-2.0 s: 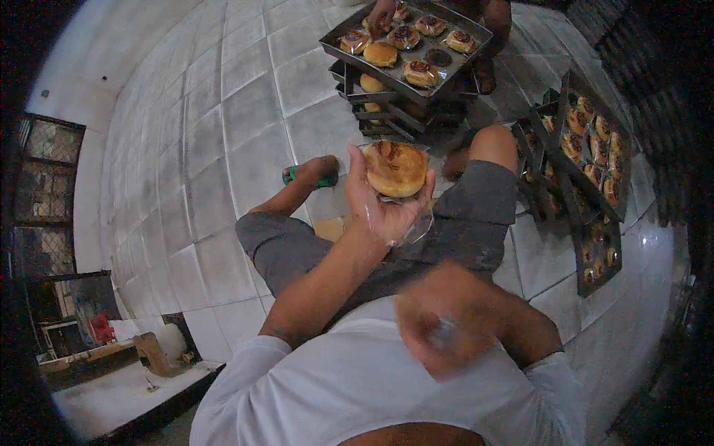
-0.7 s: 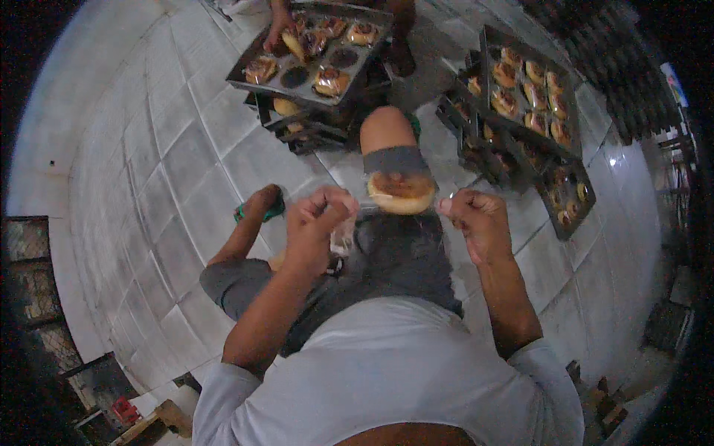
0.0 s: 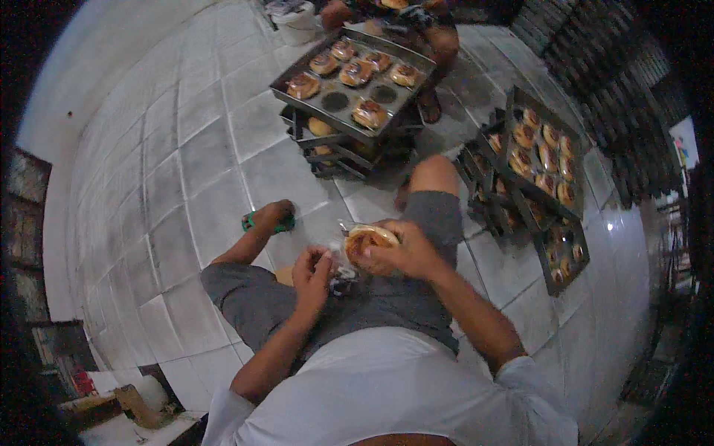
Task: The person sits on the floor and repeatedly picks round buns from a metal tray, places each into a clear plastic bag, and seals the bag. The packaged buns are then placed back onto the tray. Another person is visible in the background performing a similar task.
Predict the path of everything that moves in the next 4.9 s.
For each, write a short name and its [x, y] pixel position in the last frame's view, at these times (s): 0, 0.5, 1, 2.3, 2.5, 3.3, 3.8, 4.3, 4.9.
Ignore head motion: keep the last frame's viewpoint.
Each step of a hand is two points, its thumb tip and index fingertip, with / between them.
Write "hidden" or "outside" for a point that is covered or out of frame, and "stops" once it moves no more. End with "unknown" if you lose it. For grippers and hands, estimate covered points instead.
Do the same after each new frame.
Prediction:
bun in clear printed bag: [370, 245] [392, 90] [392, 90] [392, 90] [395, 87] [578, 171] [569, 175] stops
square metal baking tray: [354, 80] [354, 80] [354, 80] [355, 81] [359, 81] [554, 135] [550, 147] stops
clear printed plastic bag: hidden hidden [345, 271] [243, 249] [254, 244] [266, 243] [289, 220] [271, 226] [270, 243]
left hand: [334, 259]/[334, 260] [336, 280]/[332, 268] [327, 288]/[327, 278] [255, 247]/[256, 245] [261, 250]/[261, 247] [264, 254]/[261, 243] [295, 243]/[292, 226] [278, 236]/[287, 231] [272, 257]/[274, 259]
right hand: [370, 246]/[369, 222] [346, 171]/[349, 159] [357, 283]/[360, 246] [387, 120]/[390, 134] [388, 122]/[389, 128] [570, 210]/[563, 206] [473, 189]/[468, 183] [303, 256]/[302, 240] [390, 131]/[394, 118]

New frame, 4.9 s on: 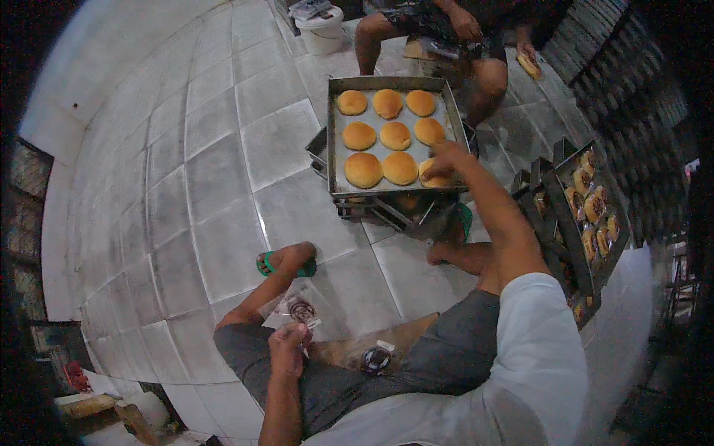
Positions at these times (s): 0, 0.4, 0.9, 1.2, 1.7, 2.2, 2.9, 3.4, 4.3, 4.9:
round golden bun: [435, 172] [427, 219] [399, 336] [377, 361] [422, 372] [429, 342] [387, 365] [349, 348] [372, 350] [364, 362]
clear printed plastic bag: [299, 309] [323, 304] [319, 286] [329, 303] [330, 325] [307, 315] [321, 321] [364, 283] [386, 368] [371, 346]
left hand: [302, 327]/[304, 326] [317, 322]/[316, 321] [294, 287]/[314, 299] [298, 317]/[340, 311] [286, 318]/[320, 323] [293, 321]/[327, 309] [341, 360]/[348, 327] [309, 342]/[341, 311] [349, 357]/[349, 340] [355, 358]/[349, 353]
right hand: [438, 177]/[441, 160] [461, 183]/[455, 168] [408, 332]/[409, 310] [383, 366]/[402, 336] [425, 379]/[439, 345] [427, 355]/[428, 326] [384, 361]/[392, 323] [355, 362]/[354, 333] [379, 332]/[385, 317] [381, 342]/[388, 338]

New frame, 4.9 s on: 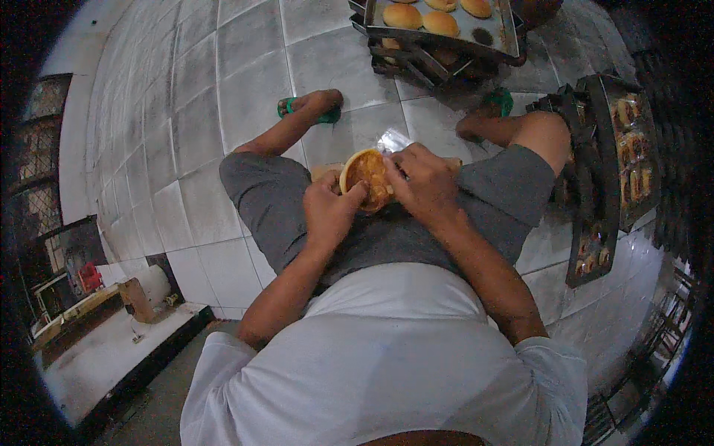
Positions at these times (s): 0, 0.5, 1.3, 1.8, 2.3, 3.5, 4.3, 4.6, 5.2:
round golden bun: [369, 181] [406, 155] [409, 147] [408, 142] [376, 133] [410, 168] [416, 118] [393, 110] [475, 193]
clear printed plastic bag: [380, 167] [366, 131] [356, 108] [350, 102] [376, 105] [397, 165] [414, 136] [394, 121] [479, 185]
left hand: [361, 181]/[355, 180] [410, 200]/[389, 157] [370, 118]/[376, 115] [376, 126]/[375, 119] [340, 125]/[377, 114] [352, 160]/[372, 183] [335, 89]/[441, 90] [333, 85]/[405, 79] [470, 159]/[462, 151]
right hand: [392, 159]/[401, 158] [416, 150]/[406, 135] [407, 155]/[427, 125] [421, 140]/[429, 122] [392, 176]/[402, 131] [432, 154]/[436, 150] [404, 217]/[407, 200] [386, 235]/[387, 214] [528, 201]/[532, 187]

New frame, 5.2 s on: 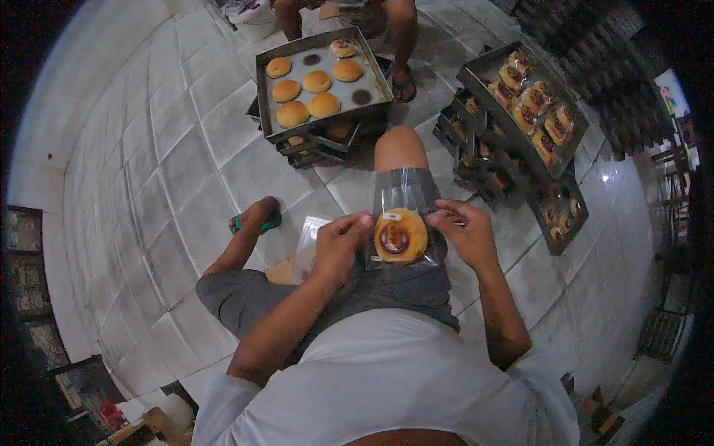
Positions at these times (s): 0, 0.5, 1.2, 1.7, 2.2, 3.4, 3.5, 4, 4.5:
round golden bun: [399, 236] [401, 252] [389, 228] [364, 93] stops
clear printed plastic bag: [399, 229] [398, 252] [389, 228] [364, 93] stops
clear printed plastic bag: hidden hidden hidden [323, 253] [315, 255] [326, 254] [324, 252] [318, 259] [335, 183]
left hand: [369, 215]/[367, 210] [366, 217]/[365, 220] [387, 243]/[383, 237] [311, 274]/[311, 272] [306, 275]/[305, 270] [314, 299]/[307, 300] [315, 299]/[307, 299] [326, 296]/[315, 290] [337, 290]/[324, 273]
right hand: [434, 221]/[437, 206] [424, 212]/[423, 216] [447, 222]/[448, 216] [367, 106]/[368, 77] [328, 231]/[332, 224] [342, 248]/[346, 237] [342, 246]/[346, 235] [340, 241]/[340, 228] [369, 194]/[367, 200]

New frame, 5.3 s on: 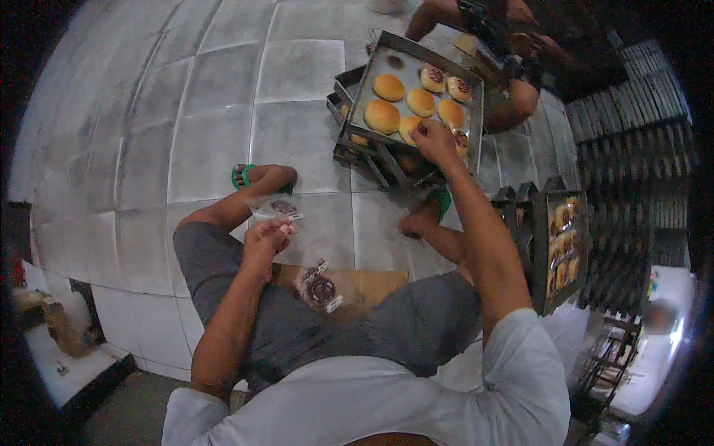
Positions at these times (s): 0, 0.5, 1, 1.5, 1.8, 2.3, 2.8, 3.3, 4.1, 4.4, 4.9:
round golden bun: [413, 129] [428, 147] [377, 241] [423, 331] [423, 277] [404, 287] [342, 268] [388, 262] [410, 267] [453, 328] [447, 311]
clear printed plastic bag: [279, 210] [292, 183] [318, 199] [339, 219] [378, 237] [379, 257] [342, 245] [388, 266] [408, 293] [444, 346] [449, 309]
left hand: [287, 221]/[289, 227] [300, 206]/[294, 209] [279, 187]/[303, 207] [289, 218]/[330, 231] [320, 259]/[356, 241] [393, 291]/[386, 260] [300, 245]/[338, 232] [356, 264]/[357, 272] [357, 233]/[425, 235] [401, 278]/[469, 294] [444, 271]/[438, 269]
right hand: [411, 135]/[419, 131] [415, 141]/[415, 133] [390, 254]/[394, 229] [395, 349]/[433, 312] [429, 291]/[441, 259] [416, 302]/[423, 266] [345, 304]/[352, 277] [410, 243]/[412, 238] [361, 363]/[372, 349] [459, 373]/[490, 341] [474, 290]/[468, 286]

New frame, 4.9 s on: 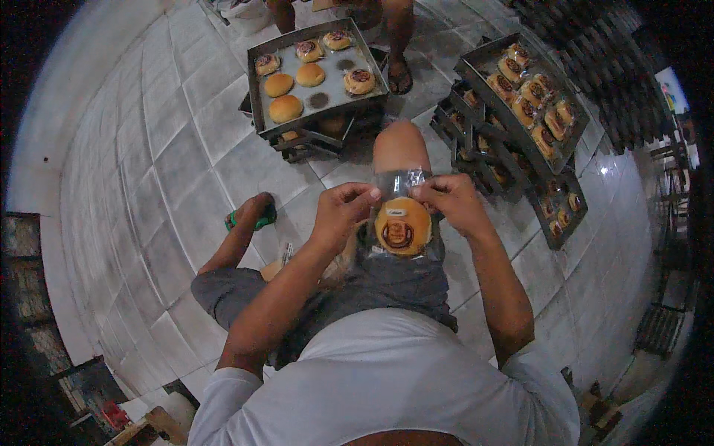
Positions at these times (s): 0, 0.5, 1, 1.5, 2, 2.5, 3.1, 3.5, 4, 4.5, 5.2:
round golden bun: [403, 226] [404, 214] [417, 238] [319, 99] stops
round golden bun: [286, 108] [286, 108] [286, 108] [286, 108] [286, 108] [286, 108] [298, 105] [273, 130] [265, 206] [272, 217] [280, 213]
clear printed plastic bag: [403, 223] [404, 214] [417, 238] [319, 99] stops
clear printed plastic bag: hidden hidden [301, 268] [301, 268] [317, 254] [313, 209] [237, 210] [233, 216] [223, 205] [255, 228] [283, 229]
left hand: [372, 192]/[373, 193] [352, 212]/[351, 211] [378, 261]/[375, 257] [292, 255]/[283, 249] [300, 266]/[299, 264] [310, 245]/[314, 239] [235, 211]/[247, 218] [232, 214]/[243, 219] [230, 221]/[230, 211] [240, 243]/[255, 221] [281, 248]/[291, 240]
right hand: [420, 191]/[418, 191] [438, 211]/[440, 214] [413, 250]/[415, 229] [317, 117]/[306, 96] [325, 234]/[325, 230] [328, 195]/[335, 202] [288, 99]/[303, 98] [270, 128]/[281, 119] [263, 220]/[270, 200] [281, 251]/[281, 208] [288, 212]/[291, 204]

